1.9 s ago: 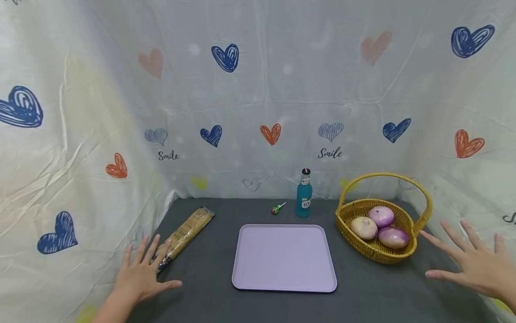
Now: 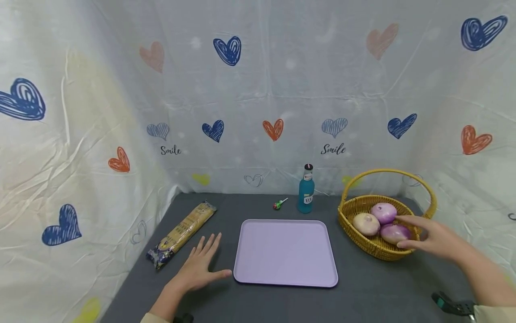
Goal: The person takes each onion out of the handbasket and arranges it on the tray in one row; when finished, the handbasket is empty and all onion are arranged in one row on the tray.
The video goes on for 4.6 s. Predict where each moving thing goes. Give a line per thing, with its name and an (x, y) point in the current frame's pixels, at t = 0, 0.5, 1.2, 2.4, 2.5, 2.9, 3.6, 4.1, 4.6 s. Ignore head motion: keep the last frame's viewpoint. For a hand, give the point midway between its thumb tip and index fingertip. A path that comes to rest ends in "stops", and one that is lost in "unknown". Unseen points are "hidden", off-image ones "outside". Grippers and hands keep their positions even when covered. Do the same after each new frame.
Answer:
purple and white onion: (395, 234) (395, 234) (393, 233) (395, 227) (394, 226) (393, 223) (384, 217) (372, 217) (358, 215)
left hand: (223, 253) (232, 261) (236, 264) stops
right hand: (396, 232) (393, 233) (391, 238) (390, 227) (391, 226) (391, 224) (381, 219) (371, 219) (356, 219)

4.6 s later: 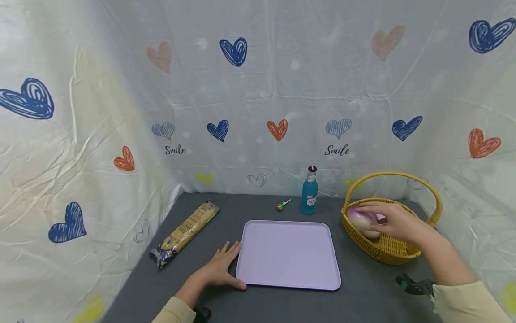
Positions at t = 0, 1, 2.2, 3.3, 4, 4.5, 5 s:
purple and white onion: (362, 217) (331, 219) (294, 219) (264, 230) (258, 240) (252, 243) (252, 243)
right hand: (360, 221) (330, 223) (295, 222) (263, 233) (257, 243) (265, 239) (281, 228)

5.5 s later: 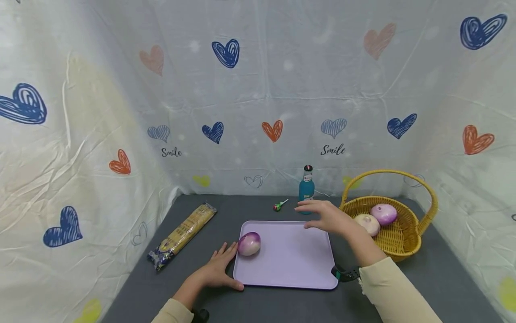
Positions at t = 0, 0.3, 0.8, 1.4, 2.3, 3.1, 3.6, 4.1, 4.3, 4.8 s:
pale cream onion: (368, 224) (368, 224) (368, 224) (368, 224) (365, 225) (370, 219) (367, 213) (350, 213) (343, 213) (321, 219)
right hand: (298, 219) (310, 218) (340, 217) (369, 224) (364, 231) (367, 220) (366, 214) (349, 214) (342, 215) (320, 220)

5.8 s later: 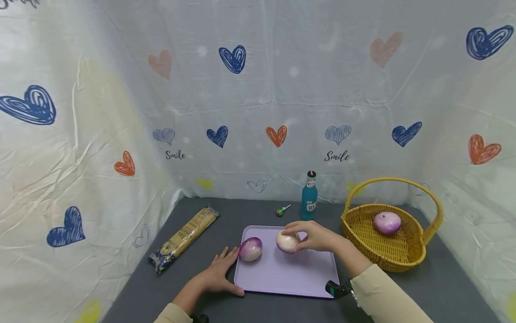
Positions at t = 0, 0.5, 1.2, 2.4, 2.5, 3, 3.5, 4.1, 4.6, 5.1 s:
right hand: (287, 243) (283, 251) (283, 248) (314, 229) (319, 229) (342, 225) (367, 218) (385, 225) (387, 227) (378, 222)

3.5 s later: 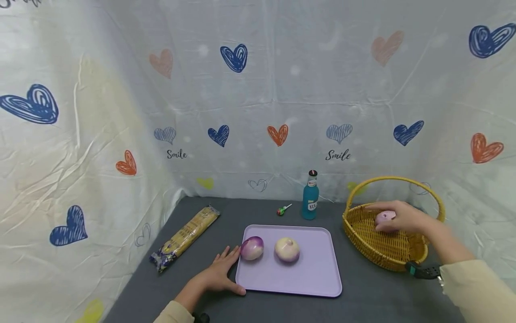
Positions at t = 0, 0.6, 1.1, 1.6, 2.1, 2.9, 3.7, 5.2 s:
bright purple onion: (387, 221) (388, 222) (388, 224) (383, 218) (380, 212) (368, 214) (341, 223) hidden
right hand: (369, 218) (387, 224) (389, 226) (379, 221) (376, 214) (368, 216) (341, 225) unknown

